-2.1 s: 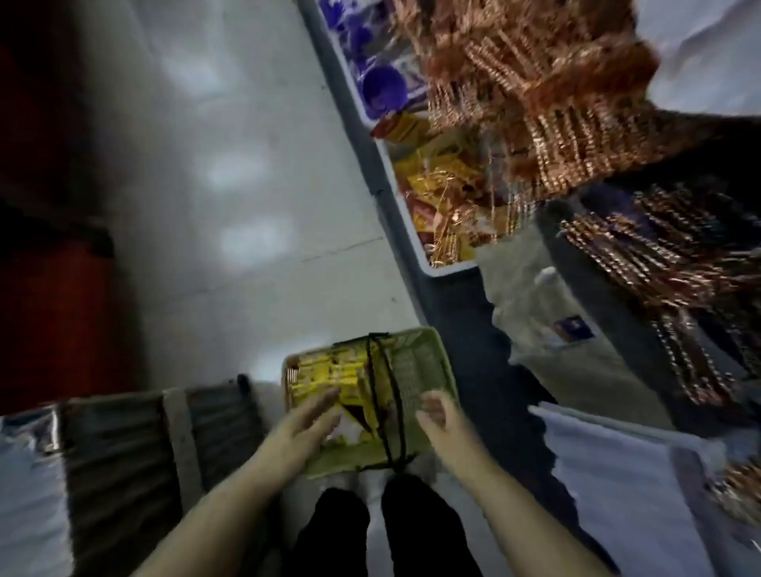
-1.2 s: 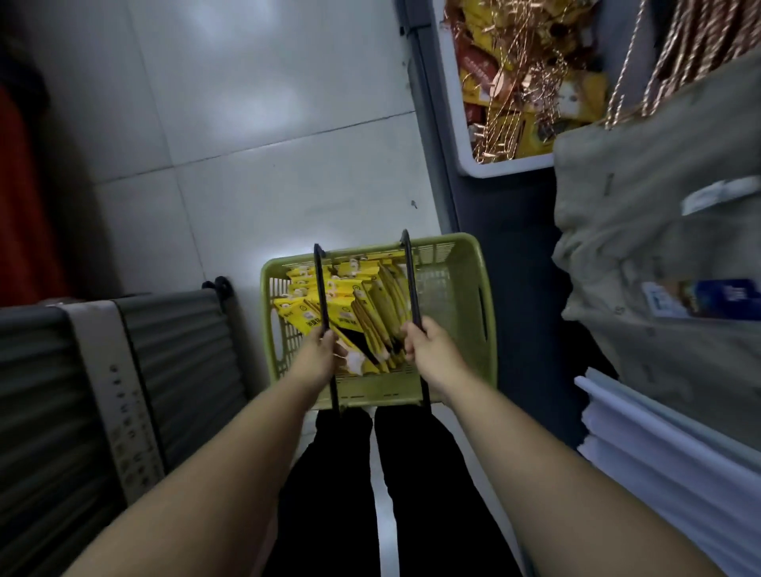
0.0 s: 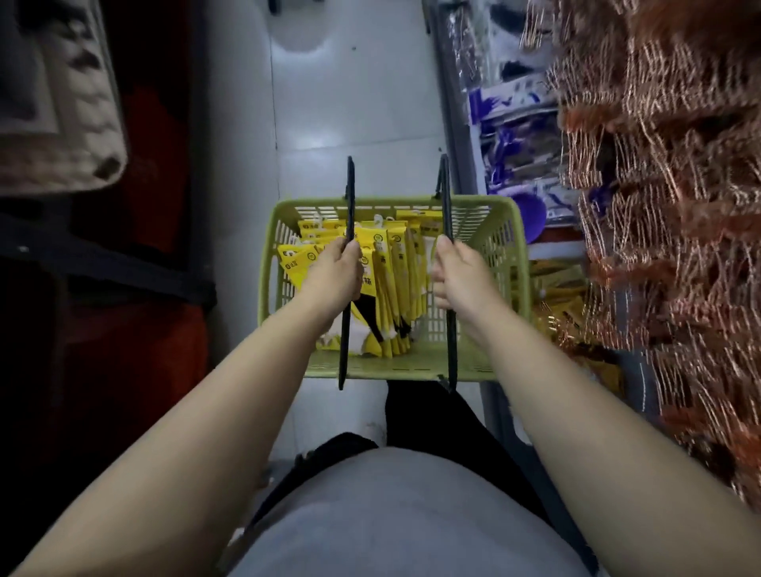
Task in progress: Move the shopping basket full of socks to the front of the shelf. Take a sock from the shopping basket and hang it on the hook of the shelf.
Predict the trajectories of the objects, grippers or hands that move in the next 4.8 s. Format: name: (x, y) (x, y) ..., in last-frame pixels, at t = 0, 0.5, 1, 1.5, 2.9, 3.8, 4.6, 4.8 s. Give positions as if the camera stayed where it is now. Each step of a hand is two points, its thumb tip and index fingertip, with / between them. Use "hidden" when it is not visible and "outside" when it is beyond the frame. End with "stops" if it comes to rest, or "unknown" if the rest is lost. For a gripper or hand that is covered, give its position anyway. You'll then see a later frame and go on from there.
green shopping basket with black handles: (395, 289) (382, 7) outside outside outside outside outside outside
left hand: (353, 243)/(361, 259) outside outside outside outside outside outside outside
right hand: (439, 238)/(428, 255) outside outside outside outside outside outside outside

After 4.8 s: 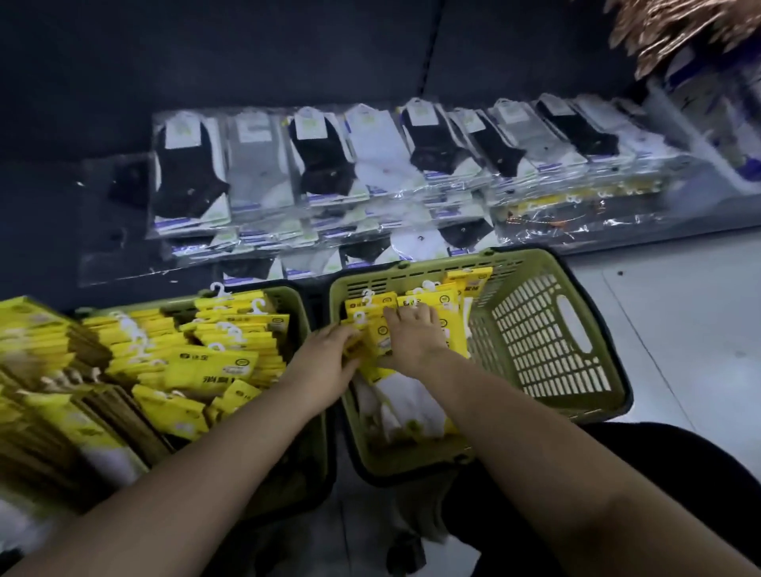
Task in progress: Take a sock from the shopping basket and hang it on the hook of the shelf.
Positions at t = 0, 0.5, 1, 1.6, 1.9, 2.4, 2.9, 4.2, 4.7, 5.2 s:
black no-show socks on yellow card: hidden hidden hidden hidden hidden hidden hidden hidden (379, 358) (408, 290)
grey socks on yellow card: hidden hidden hidden hidden hidden (433, 376) (433, 376) (351, 350) (299, 336) (300, 333)
black ankle socks on yellow card: hidden hidden (415, 386) (408, 317) (393, 369) (356, 359) (332, 353) hidden hidden hidden
pale pink socks on yellow card: (398, 387) (397, 350) (357, 321) (315, 351) (313, 380) hidden hidden hidden hidden hidden
left hand: (360, 355)/(359, 324) (379, 363)/(351, 324) (348, 297)/(351, 293) (306, 330)/(293, 307) (317, 323)/(324, 307) (344, 291)/(342, 287) (326, 314)/(312, 298) (336, 287)/(322, 279) (293, 291)/(267, 275) (288, 288)/(270, 271)
right hand: (375, 361)/(388, 312) (386, 320)/(395, 301) (422, 284)/(420, 283) (420, 237)/(427, 220) (390, 242)/(399, 226) (370, 244)/(378, 241) (419, 341)/(441, 293) (361, 244)/(364, 242) (377, 355)/(383, 318) (426, 188)/(420, 196)

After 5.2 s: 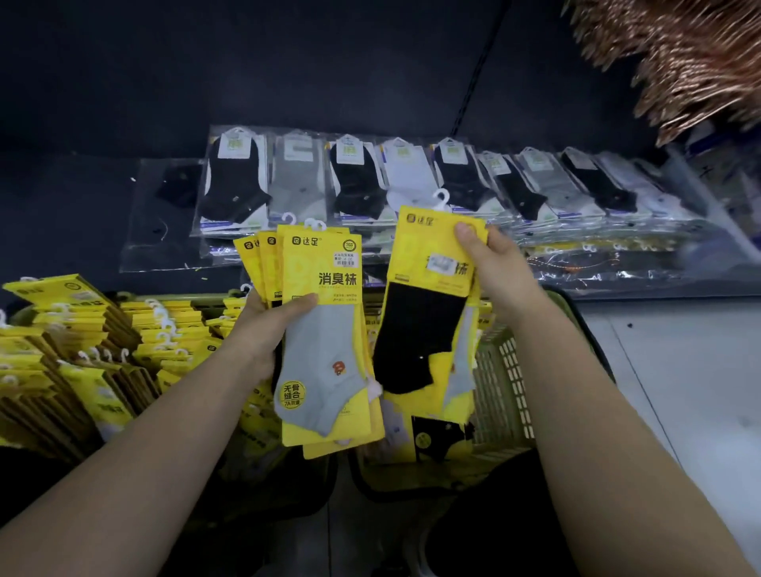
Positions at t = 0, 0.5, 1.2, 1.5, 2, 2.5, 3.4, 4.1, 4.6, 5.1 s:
black no-show socks on yellow card: (428, 312) (350, 317) (432, 200) outside outside outside outside hidden hidden hidden
grey socks on yellow card: (464, 357) (262, 291) (371, 85) outside outside hidden outside hidden hidden hidden
grey socks on yellow card: (323, 339) (329, 270) (342, 127) (350, 38) outside (353, 36) (316, 30) (432, 35) outside outside
pale pink socks on yellow card: hidden hidden hidden hidden hidden hidden hidden hidden (359, 89) (338, 87)
left hand: (317, 296)/(302, 279) (299, 224)/(293, 228) (381, 87)/(350, 83) outside outside outside outside outside outside outside
right hand: (455, 221)/(448, 227) (389, 187)/(400, 176) (500, 32)/(495, 5) outside outside outside outside outside outside outside

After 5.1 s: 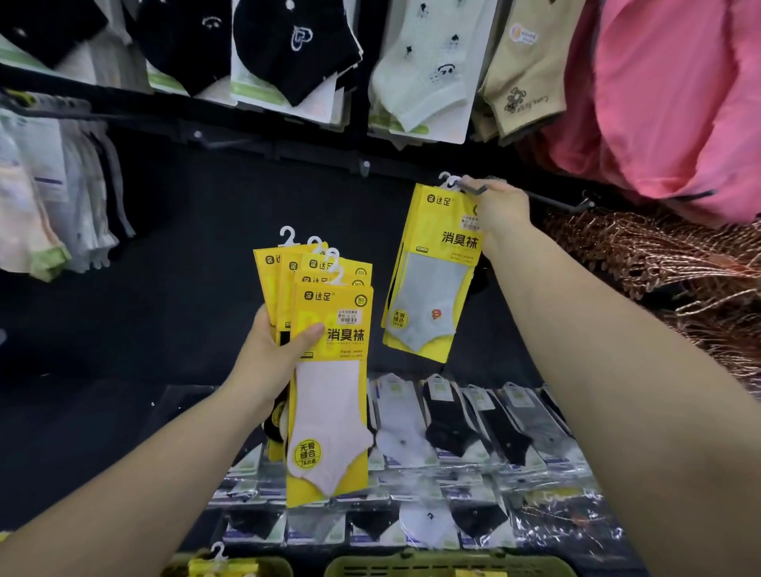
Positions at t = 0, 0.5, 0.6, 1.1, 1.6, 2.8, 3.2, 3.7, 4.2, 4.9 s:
grey socks on yellow card: (430, 276) (446, 228) (446, 228) (446, 228) hidden hidden hidden hidden hidden hidden
pale pink socks on yellow card: (329, 393) (382, 398) (396, 396) (453, 299) (431, 274) hidden hidden hidden hidden hidden
black ankle socks on yellow card: hidden hidden hidden (336, 367) (341, 376) (436, 294) (419, 266) (419, 266) (419, 266) hidden
cream socks on yellow card: hidden hidden hidden hidden hidden (332, 369) (384, 371) (470, 334) (458, 301) (442, 270)
black ankle socks on yellow card: hidden hidden hidden hidden hidden hidden hidden (352, 367) (344, 352) (347, 351)
left hand: (319, 322)/(299, 299) (371, 320)/(343, 296) (374, 324)/(346, 299) (321, 306)/(302, 282) (330, 317)/(315, 294) (302, 317)/(298, 299) (346, 315)/(341, 291) (344, 318)/(339, 297) (338, 308)/(334, 286) (342, 305)/(339, 285)
right hand: (457, 183)/(458, 183) (376, 295)/(415, 276) (392, 294)/(421, 274) (490, 202)/(490, 198) (408, 240)/(432, 237) (471, 214)/(470, 209) (385, 263)/(411, 256) (486, 233)/(491, 235) (478, 207)/(483, 205) (481, 210)/(491, 201)

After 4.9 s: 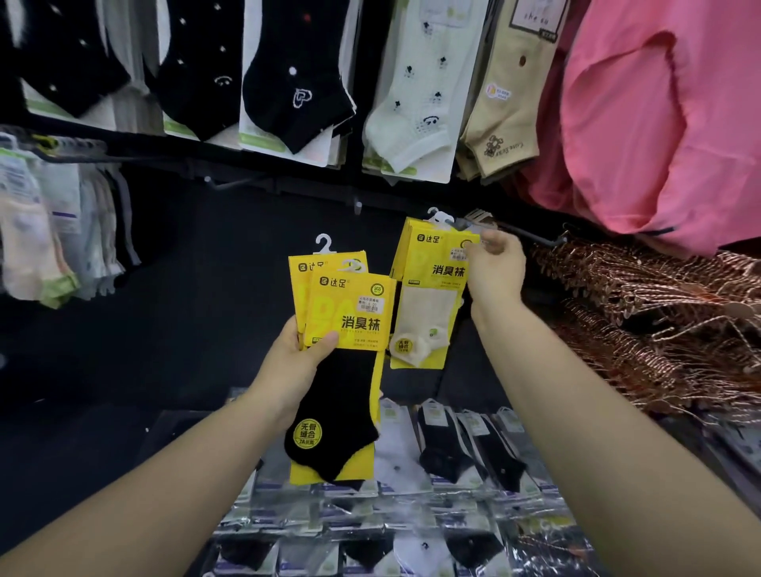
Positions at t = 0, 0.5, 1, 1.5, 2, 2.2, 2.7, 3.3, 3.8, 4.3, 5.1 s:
cream socks on yellow card: (428, 300) (435, 250) (435, 250) (435, 250) (435, 250) (435, 250) hidden hidden hidden hidden hidden
black ankle socks on yellow card: (340, 376) (372, 397) (413, 349) (409, 320) (434, 364) (431, 325) (423, 302) (445, 253) hidden hidden hidden
pale pink socks on yellow card: hidden hidden (351, 364) (286, 347) (295, 373) (300, 376) (329, 386) (405, 392) (425, 356) (423, 306) (407, 277)
pale pink socks on yellow card: (302, 285) (330, 306) (312, 294) (209, 297) (231, 306) (254, 304) (293, 311) (360, 328) (371, 326) (330, 356) (434, 350)
left hand: (336, 331)/(334, 313) (373, 347)/(362, 326) (328, 318)/(336, 309) (240, 319)/(244, 317) (258, 334)/(263, 328) (270, 328)/(276, 322) (303, 333)/(312, 326) (384, 334)/(384, 323) (375, 317)/(381, 309) (320, 325)/(325, 324) (432, 387)/(402, 322)
right hand: (466, 243)/(475, 235) (400, 287)/(402, 282) (464, 258)/(464, 254) (477, 249)/(472, 245) (491, 277)/(484, 273) (471, 235)/(468, 234) (452, 234)/(458, 228) (436, 296)/(438, 283) (455, 257)/(452, 254) (458, 229)/(458, 226) (478, 255)/(472, 257)

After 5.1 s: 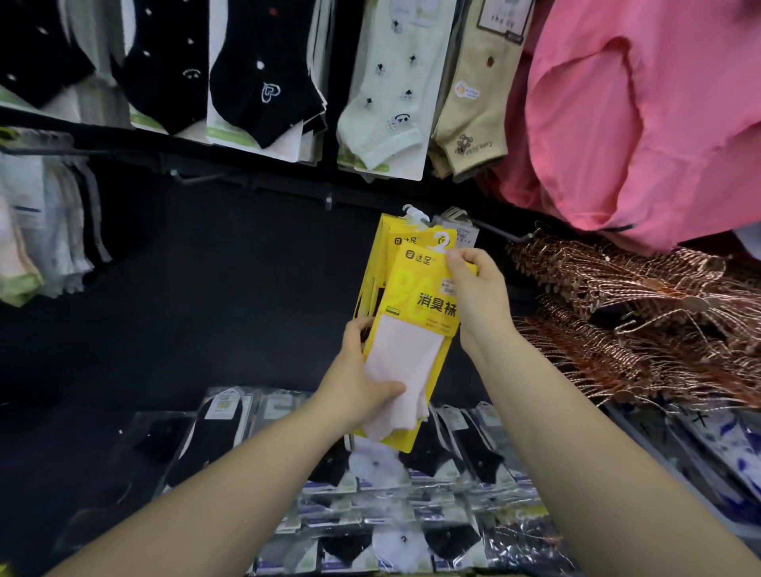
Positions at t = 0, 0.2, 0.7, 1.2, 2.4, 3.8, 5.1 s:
pale pink socks on yellow card: (410, 345) (417, 334) (404, 312) (391, 365) stops
lilac socks with blue motif on yellow card: hidden hidden hidden hidden outside outside (260, 512)
left hand: (404, 380)/(375, 317) (402, 381)/(381, 300) (377, 362)/(362, 318) (372, 418)/(377, 395) outside outside (313, 540)/(292, 503)
right hand: (448, 251)/(442, 253) (458, 235)/(445, 239) (424, 223)/(445, 230) (395, 371)/(408, 360) outside outside (337, 473)/(339, 451)

